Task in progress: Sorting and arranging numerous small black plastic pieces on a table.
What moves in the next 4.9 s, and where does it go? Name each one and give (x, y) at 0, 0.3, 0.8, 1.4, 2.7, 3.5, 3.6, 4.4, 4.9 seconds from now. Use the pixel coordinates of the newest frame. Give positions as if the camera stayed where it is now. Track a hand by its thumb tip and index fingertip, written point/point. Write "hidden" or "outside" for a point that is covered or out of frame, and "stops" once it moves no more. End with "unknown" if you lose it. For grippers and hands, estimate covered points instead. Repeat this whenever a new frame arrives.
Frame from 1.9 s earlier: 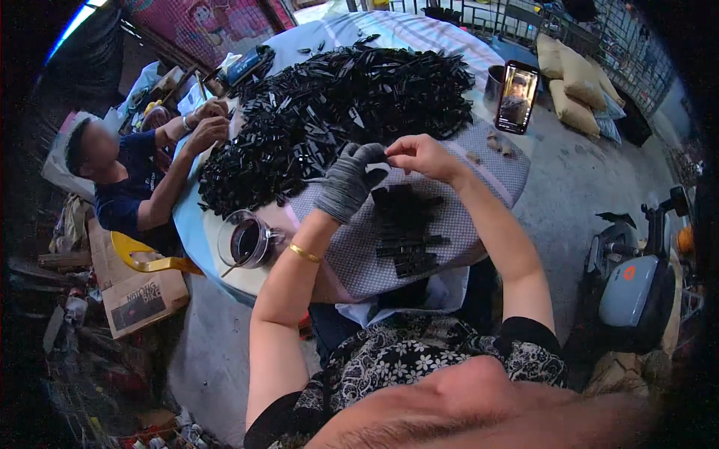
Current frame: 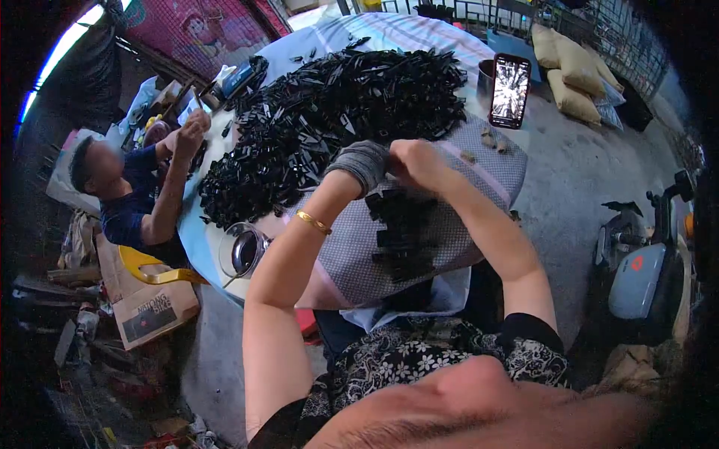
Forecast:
small black plastic clip: hidden hidden (380, 165) (382, 192) hidden hidden hidden hidden hidden
left hand: (380, 168)/(376, 165) (386, 167)/(381, 162) (380, 181)/(380, 167) (379, 194)/(365, 189) (372, 171)/(373, 162) (371, 179)/(364, 172) (369, 182)/(364, 175) (367, 169)/(369, 157) (370, 178)/(368, 161)
right hand: (395, 164)/(390, 160) (401, 170)/(400, 164) (389, 169)/(383, 161) (384, 159)/(383, 155) (398, 132)/(396, 130) (394, 165)/(388, 158) (395, 174)/(387, 168) (389, 162)/(383, 158) (395, 162)/(392, 155)

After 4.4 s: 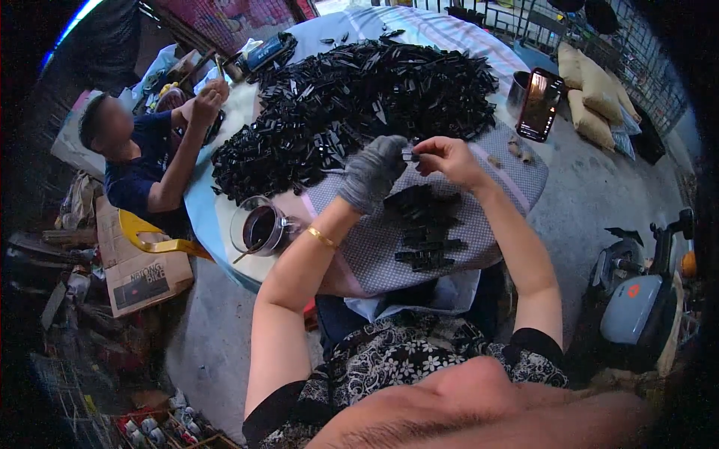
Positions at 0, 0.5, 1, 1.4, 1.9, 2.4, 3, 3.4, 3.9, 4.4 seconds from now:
small black plastic clip: (410, 155) (408, 155) (412, 164) (413, 165) (423, 157) (423, 159) (423, 161) (416, 181) hidden hidden
left hand: (396, 159)/(400, 147) (396, 169)/(396, 151) (401, 170)/(392, 167) (407, 172)/(397, 166) (419, 167)/(410, 157) (421, 165)/(416, 159) (427, 169)/(418, 155) (405, 178)/(398, 171) (399, 154)/(405, 138) (405, 125)/(403, 117)
right hand: (420, 155)/(413, 151) (424, 156)/(421, 149) (426, 165)/(424, 156) (426, 166)/(424, 158) (423, 162)/(425, 155) (428, 162)/(433, 159) (422, 166)/(421, 166) (438, 133)/(438, 128) (433, 134)/(430, 125) (431, 142)/(428, 136)

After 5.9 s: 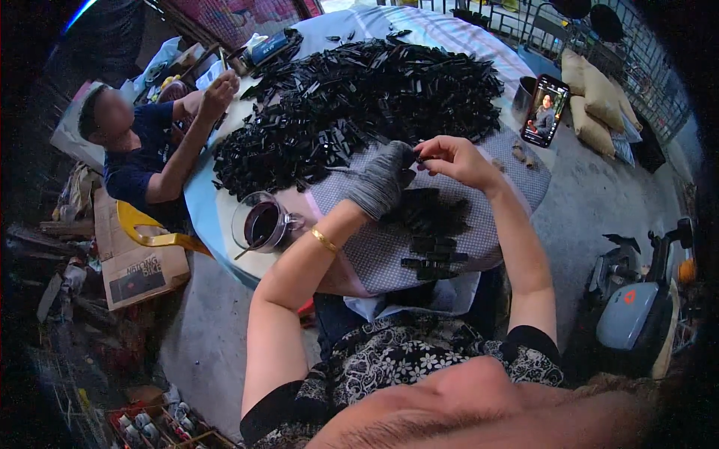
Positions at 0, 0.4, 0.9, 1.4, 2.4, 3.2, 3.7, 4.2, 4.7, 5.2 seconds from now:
small black plastic clip: (415, 156) (412, 164) (416, 170) (417, 165) hidden (421, 168) (415, 196) stops
left hand: (409, 171)/(410, 154) (402, 172)/(403, 165) (406, 178)/(402, 168) (410, 175)/(405, 168) (420, 168)/(416, 166) (421, 181)/(410, 164) (391, 154)/(399, 140) (387, 150)/(385, 142) (405, 144)/(402, 132) (410, 159)/(410, 142)
right hand: (425, 164)/(418, 154) (425, 171)/(420, 164) (429, 171)/(425, 164) (428, 167)/(423, 161) (431, 166)/(432, 159) (421, 170)/(423, 171) (421, 145)/(420, 139) (428, 158)/(423, 154) (426, 163)/(424, 157) (427, 144)/(422, 143)

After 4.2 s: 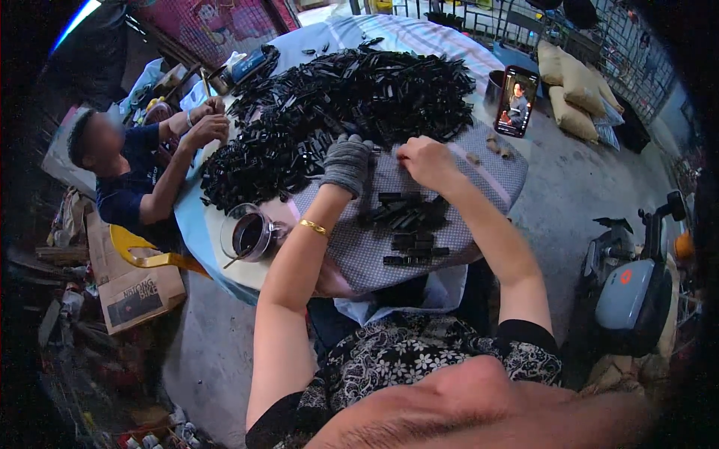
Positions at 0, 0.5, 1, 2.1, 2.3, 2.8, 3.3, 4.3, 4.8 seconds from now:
small black plastic clip: hidden (384, 146) (392, 146) (390, 161) (390, 168) (393, 168) (399, 166) stops
left hand: (364, 156)/(362, 148) (379, 148)/(376, 137) (385, 162)/(383, 145) (378, 165)/(375, 158) (378, 174)/(377, 170) (382, 172)/(378, 172) (389, 169)/(383, 166) (398, 163)/(394, 161) (395, 168)/(396, 157)

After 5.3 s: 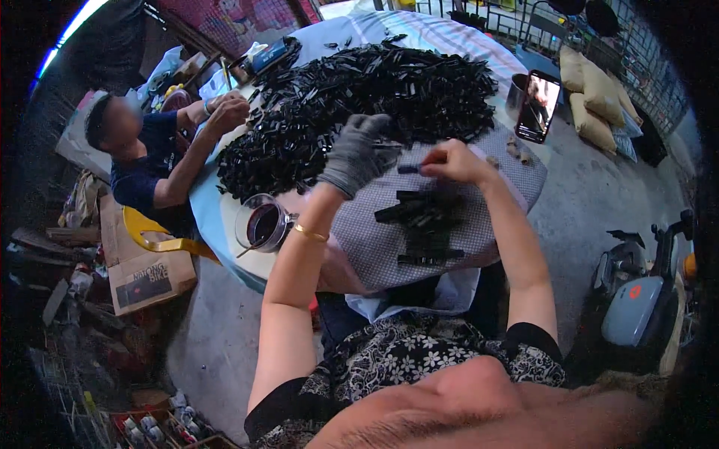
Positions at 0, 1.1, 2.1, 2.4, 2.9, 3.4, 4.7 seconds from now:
thin metal tool: (382, 145) (344, 172) (342, 172) (342, 171) hidden hidden (341, 170)
left hand: (389, 152)/(385, 120) (405, 178)/(400, 162) (404, 176)/(396, 170) (402, 182)/(392, 177) (417, 162)/(412, 160) (423, 163)/(416, 161) (392, 159)/(391, 143)
right hand: (421, 172)/(422, 168) (425, 169)/(416, 164) (427, 169)/(422, 163) (424, 169)/(421, 162) (428, 162)/(423, 155) (432, 163)/(430, 159) (428, 150)/(428, 146)

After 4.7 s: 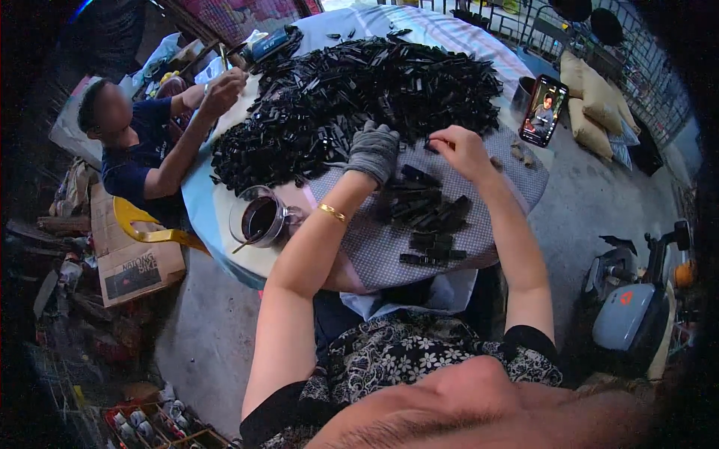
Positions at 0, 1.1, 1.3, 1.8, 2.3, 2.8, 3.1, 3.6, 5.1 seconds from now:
small black plastic clip: hidden (407, 143) (415, 149) (419, 158) (423, 158) hidden hidden hidden hidden
left hand: (392, 155)/(391, 138) (400, 152)/(398, 131) (405, 159)/(399, 141) (407, 160)/(400, 151) (414, 160)/(407, 154) (422, 160)/(420, 152) (421, 157)/(417, 153) (419, 157)/(418, 152) (413, 186)/(414, 170)
right hand: (431, 148)/(430, 143) (430, 156)/(430, 149) (432, 152)/(432, 146) (431, 159)/(430, 154) (433, 160)/(432, 153) (429, 160)/(432, 151) (437, 160)/(438, 153) (433, 154)/(432, 147) (424, 212)/(425, 176)

